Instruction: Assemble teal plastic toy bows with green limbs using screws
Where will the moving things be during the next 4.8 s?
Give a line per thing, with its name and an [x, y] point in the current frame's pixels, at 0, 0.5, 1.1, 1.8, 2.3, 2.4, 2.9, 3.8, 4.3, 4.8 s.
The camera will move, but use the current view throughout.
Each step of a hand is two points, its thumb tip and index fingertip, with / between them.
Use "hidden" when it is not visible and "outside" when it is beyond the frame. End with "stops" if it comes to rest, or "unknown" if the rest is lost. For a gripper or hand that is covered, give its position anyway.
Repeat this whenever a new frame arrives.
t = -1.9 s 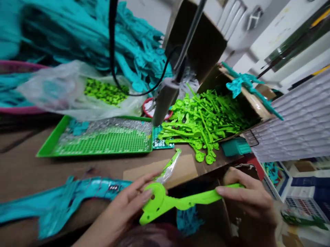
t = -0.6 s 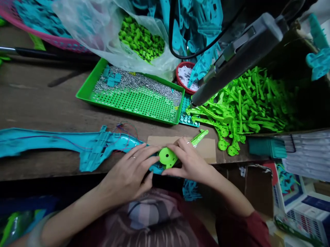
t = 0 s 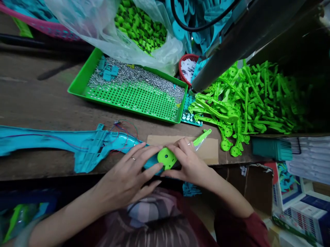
green plastic limb half: [181, 152] [182, 152] [182, 154] [188, 155] [194, 153] [195, 152] [194, 153] [177, 158] [182, 154] [183, 150]
gray electric screwdriver: [245, 38] [245, 38] [245, 38] [245, 38] [245, 38] [245, 38] [245, 38] [213, 76] [211, 80] [293, 128]
left hand: [156, 174]/[165, 165] [159, 169]/[178, 168] [154, 172]/[178, 170] [162, 182]/[171, 176] [188, 161]/[187, 159] [188, 161]/[187, 160] [189, 159]/[187, 157] [168, 166]/[173, 150] [165, 175]/[179, 163] [161, 172]/[181, 160]
right hand: [160, 174]/[164, 148] [242, 127]/[236, 143] [235, 117]/[225, 138] [215, 137]/[213, 144] [218, 140]/[213, 143] [218, 141]/[212, 143] [203, 145]/[198, 152] [184, 76]/[187, 68] [183, 77]/[190, 74] [247, 111]/[254, 102]

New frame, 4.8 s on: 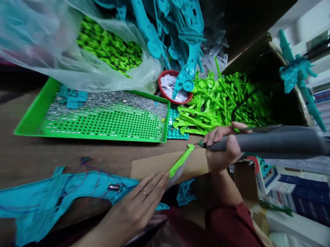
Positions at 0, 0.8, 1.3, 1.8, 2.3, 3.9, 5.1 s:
green plastic limb half: [173, 169] [175, 167] [174, 168] [173, 170] [174, 169] [161, 180] hidden
gray electric screwdriver: [263, 142] [253, 133] [194, 105] [260, 128] [223, 177] hidden hidden
thin wires with black switch: [85, 160] [85, 160] [85, 160] [85, 160] [85, 160] [85, 160] [92, 157]
left hand: [152, 200]/[172, 182] [160, 195]/[171, 181] [163, 192]/[172, 178] [161, 194]/[170, 181] [158, 198]/[169, 184] [149, 197]/[161, 183] [58, 185]/[65, 161]
right hand: [227, 132]/[231, 124] [209, 132]/[212, 118] [164, 115]/[169, 106] [206, 132]/[210, 120] [188, 175]/[194, 161] [167, 223]/[166, 202] [78, 182]/[83, 174]

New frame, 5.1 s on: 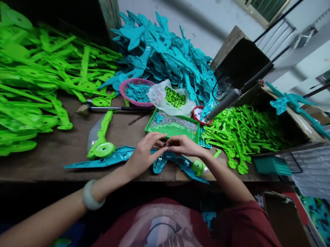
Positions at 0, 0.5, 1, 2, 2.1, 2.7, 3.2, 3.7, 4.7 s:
thin wires with black switch: [165, 143] [164, 148] [162, 147] [160, 146] [162, 146] [163, 150] [164, 150] stops
left hand: [163, 145]/[165, 137] [167, 154]/[171, 141] [166, 149]/[167, 149] [160, 149]/[156, 156] [162, 150]/[156, 155] [161, 154]/[156, 157] [162, 160]/[162, 160] [161, 163]/[163, 162] [161, 164]/[165, 162]
right hand: [167, 148]/[165, 148] [173, 154]/[173, 155] [182, 158]/[181, 161] [165, 151]/[165, 142] [161, 153]/[161, 146] [170, 148]/[167, 152] [169, 146]/[165, 148] [171, 148]/[167, 151] [169, 145]/[166, 149]

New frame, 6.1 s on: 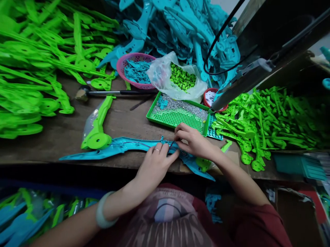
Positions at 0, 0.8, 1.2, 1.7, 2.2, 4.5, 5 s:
teal bow cover half: hidden hidden hidden hidden hidden [154, 6] [21, 11]
thin wires with black switch: [172, 145] [172, 144] [168, 143] [162, 142] [160, 142] [166, 146] [166, 146]
left hand: [166, 156]/[175, 151] [164, 158]/[173, 148] [165, 155]/[171, 148] [164, 157]/[170, 151] [161, 159]/[170, 151] [106, 52]/outside [54, 73]/[65, 66]
right hand: [177, 141]/[177, 145] [179, 141]/[175, 144] [179, 144]/[177, 147] [170, 145]/[171, 148] [169, 144]/[171, 148] outside [182, 86]/[180, 87]

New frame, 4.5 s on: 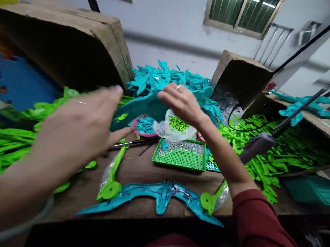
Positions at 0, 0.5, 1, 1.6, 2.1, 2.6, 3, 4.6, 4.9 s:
teal bow cover half: [157, 106] [97, 122] [120, 151] [159, 158] [150, 165] [129, 171] [124, 171] [153, 200] [154, 223]
small green plastic peg: hidden hidden hidden [182, 219] [167, 237] [157, 237] [153, 241] hidden hidden
small green plastic peg: hidden hidden hidden hidden hidden hidden hidden [159, 157] [155, 195]
left hand: [133, 132]/[125, 99] [101, 146]/[108, 142] [126, 173]/[129, 169] [160, 174]/[166, 169] [154, 180]/[160, 178] [137, 183]/[143, 186] [130, 186]/[137, 185] outside/[167, 214] [106, 232]/[165, 201]
right hand: [169, 96]/[161, 99] [180, 129]/[178, 130] [170, 148]/[164, 148] [192, 221]/[182, 222] [180, 241]/outside [170, 245]/outside [166, 246]/outside [157, 159]/[150, 151] [148, 206]/[145, 200]

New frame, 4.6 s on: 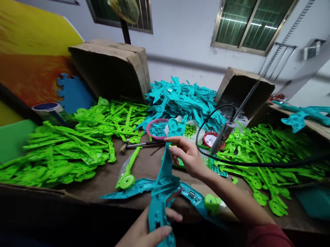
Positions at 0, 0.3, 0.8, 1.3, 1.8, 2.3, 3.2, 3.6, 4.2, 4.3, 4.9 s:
teal bow cover half: [165, 182] [167, 195] [164, 232] [165, 224] [167, 233] [185, 178] [170, 191] [173, 188] [179, 192] [181, 191] [181, 190]
small green plastic peg: [172, 147] [169, 172] [182, 151] [176, 155] [176, 154] hidden hidden hidden hidden hidden hidden
left hand: [169, 233]/[174, 202] [135, 193]/[174, 185] [162, 176]/[168, 191] [167, 178]/[170, 199] [169, 181]/[175, 199] [167, 158]/[166, 162] [127, 202]/[133, 184] unknown
right hand: [170, 148]/[165, 142] [164, 177]/[161, 176] [182, 161]/[181, 158] [177, 160]/[176, 161] [180, 157]/[180, 155] [194, 188]/[191, 166] [180, 193]/[170, 175] [219, 218]/[219, 208] [223, 226]/[229, 212] [226, 226]/[234, 215] [252, 238]/[255, 226]

